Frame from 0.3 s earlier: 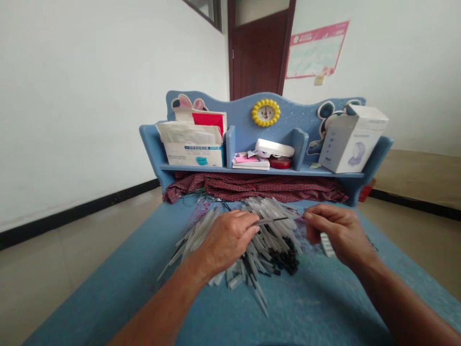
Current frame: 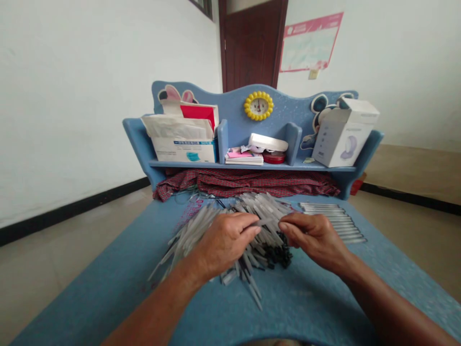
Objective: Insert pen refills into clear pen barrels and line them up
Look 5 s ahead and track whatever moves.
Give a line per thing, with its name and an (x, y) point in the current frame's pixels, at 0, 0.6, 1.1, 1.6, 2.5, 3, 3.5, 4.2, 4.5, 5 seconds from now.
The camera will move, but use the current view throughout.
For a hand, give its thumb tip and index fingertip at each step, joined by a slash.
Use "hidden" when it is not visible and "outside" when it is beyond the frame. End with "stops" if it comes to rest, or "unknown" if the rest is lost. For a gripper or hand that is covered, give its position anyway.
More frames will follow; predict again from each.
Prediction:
clear pen barrel: (262, 223) (252, 214) (259, 221) (260, 223) (267, 231) (269, 237) stops
small black pen end cap: hidden (285, 252) (286, 215) (276, 211) (279, 220) (281, 232) (278, 229) hidden hidden hidden
left hand: (260, 229)/(263, 229) (255, 220)/(259, 224) (258, 229)/(263, 235) (262, 231)/(265, 240) (272, 239)/(270, 252) (269, 246)/(268, 258) (263, 243)/(263, 255) stops
right hand: (280, 229)/(279, 240) (296, 255)/(292, 261) (287, 216)/(288, 215) (277, 213)/(274, 211) (280, 221)/(279, 222) (281, 230)/(286, 244) (278, 228)/(278, 234) (276, 226)/(282, 243) stops

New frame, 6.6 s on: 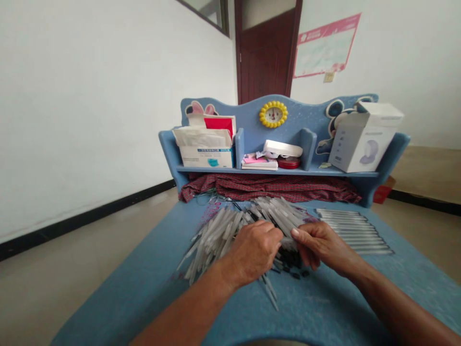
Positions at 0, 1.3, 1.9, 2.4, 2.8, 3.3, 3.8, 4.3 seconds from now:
clear pen barrel: (287, 239) (285, 213) (284, 215) (283, 216) (283, 216) (281, 217) (280, 219) (276, 222)
left hand: (277, 243)/(276, 247) (246, 219)/(248, 224) (243, 225)/(245, 222) (242, 225)/(242, 227) (250, 206)/(248, 208) (256, 206)/(255, 205) (254, 210)/(258, 214) (256, 206)/(252, 204)
right hand: (289, 233)/(304, 255) (302, 216)/(309, 230) (300, 218)/(307, 231) (299, 219)/(306, 232) (300, 220)/(306, 232) (301, 223)/(306, 234) (298, 225)/(305, 235) (293, 234)/(297, 240)

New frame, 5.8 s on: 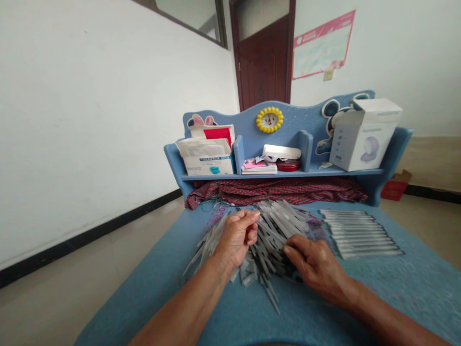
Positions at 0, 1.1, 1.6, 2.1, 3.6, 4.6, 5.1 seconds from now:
clear pen barrel: (278, 241) (363, 228) (346, 227) hidden hidden hidden hidden
left hand: (262, 214)/(253, 220) (270, 217)/(270, 225) (255, 208)/(255, 219) (247, 207)/(247, 213) (241, 231)/(248, 234) (246, 216)/(248, 205) (250, 227)/(254, 220)
right hand: (286, 249)/(290, 260) (369, 227)/(365, 230) (366, 228)/(359, 228) (303, 240)/(305, 248) (295, 255)/(299, 265) (268, 224)/(272, 233) (276, 223)/(276, 231)

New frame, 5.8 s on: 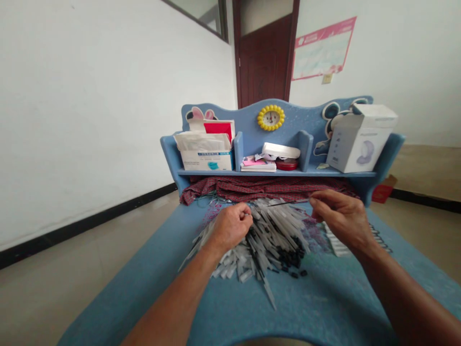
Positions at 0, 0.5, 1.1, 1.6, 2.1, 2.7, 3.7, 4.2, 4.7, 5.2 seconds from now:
thin black pen refill: (291, 202) (319, 189) (329, 188) (312, 195) (303, 201) (292, 211) hidden hidden hidden hidden
clear pen barrel: hidden hidden (302, 225) (267, 202) (271, 209) (267, 219) (261, 221) (278, 232) (281, 235) (282, 235)
small black pen end cap: hidden hidden hidden hidden hidden hidden (294, 255) (289, 232) (287, 235) (284, 234)
left hand: (249, 219)/(252, 222) (286, 237)/(289, 243) (292, 227)/(292, 230) (268, 206)/(268, 205) (270, 212)/(268, 211) (264, 223)/(263, 225) (262, 224)/(261, 225) (274, 235)/(272, 241) (273, 237)/(272, 246) (274, 237)/(273, 245)
right hand: (310, 201)/(308, 201) (328, 188)/(324, 193) (338, 184)/(334, 189) (348, 189)/(346, 196) (334, 195)/(333, 203) (325, 205)/(323, 212) (313, 263)/(308, 274) (291, 238)/(292, 240) (293, 237)/(292, 245) (290, 237)/(287, 245)

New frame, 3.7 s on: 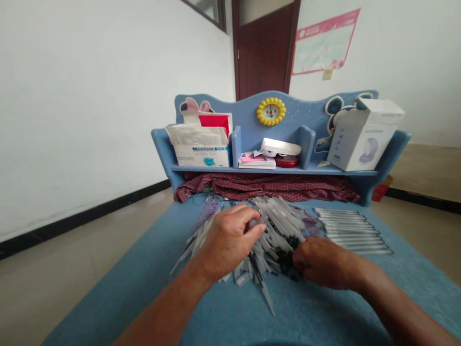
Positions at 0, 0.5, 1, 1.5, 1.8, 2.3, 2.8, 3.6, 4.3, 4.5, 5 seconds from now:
clear pen barrel: (259, 222) (278, 235) (281, 237) (282, 238) (281, 238) (280, 238) (279, 237) (279, 237) (277, 233) stops
small black pen end cap: (293, 257) (289, 234) (287, 237) (285, 237) (283, 237) (282, 237) hidden hidden hidden hidden hidden
left hand: (261, 226)/(260, 227) (273, 237)/(271, 244) (272, 239)/(271, 249) (273, 239)/(272, 248) (273, 240)/(273, 248) (272, 240)/(272, 249) (272, 239)/(272, 248) (273, 242)/(271, 251) (272, 238)/(270, 248) (271, 237)/(270, 245) (264, 238)/(263, 244)
right hand: (314, 266)/(308, 278) (292, 241)/(293, 243) (293, 239)/(293, 248) (290, 240)/(287, 248) (289, 241)/(284, 250) (286, 242)/(281, 246) (286, 241)/(283, 243) (286, 246)/(283, 251) (277, 234)/(290, 253) (277, 232)/(290, 252) (286, 240)/(282, 242)

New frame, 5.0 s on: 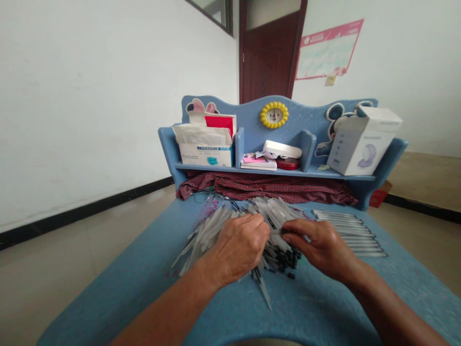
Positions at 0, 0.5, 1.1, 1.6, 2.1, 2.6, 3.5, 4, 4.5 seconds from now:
clear pen barrel: (275, 232) (279, 235) (278, 236) (279, 235) (280, 235) (281, 229) (266, 215) (265, 218) (269, 234)
left hand: (264, 235)/(262, 241) (270, 236)/(265, 248) (268, 236)/(266, 247) (269, 235)/(266, 245) (269, 235)/(267, 245) (271, 233)/(268, 237) (237, 192)/(232, 202) (236, 192)/(231, 203) (238, 194)/(234, 204)
right hand: (285, 237)/(280, 239) (286, 238)/(289, 248) (283, 239)/(296, 253) (283, 239)/(297, 254) (282, 241)/(288, 245) (288, 227)/(299, 253) (291, 223)/(290, 248) (290, 225)/(290, 249) (279, 247)/(284, 258)

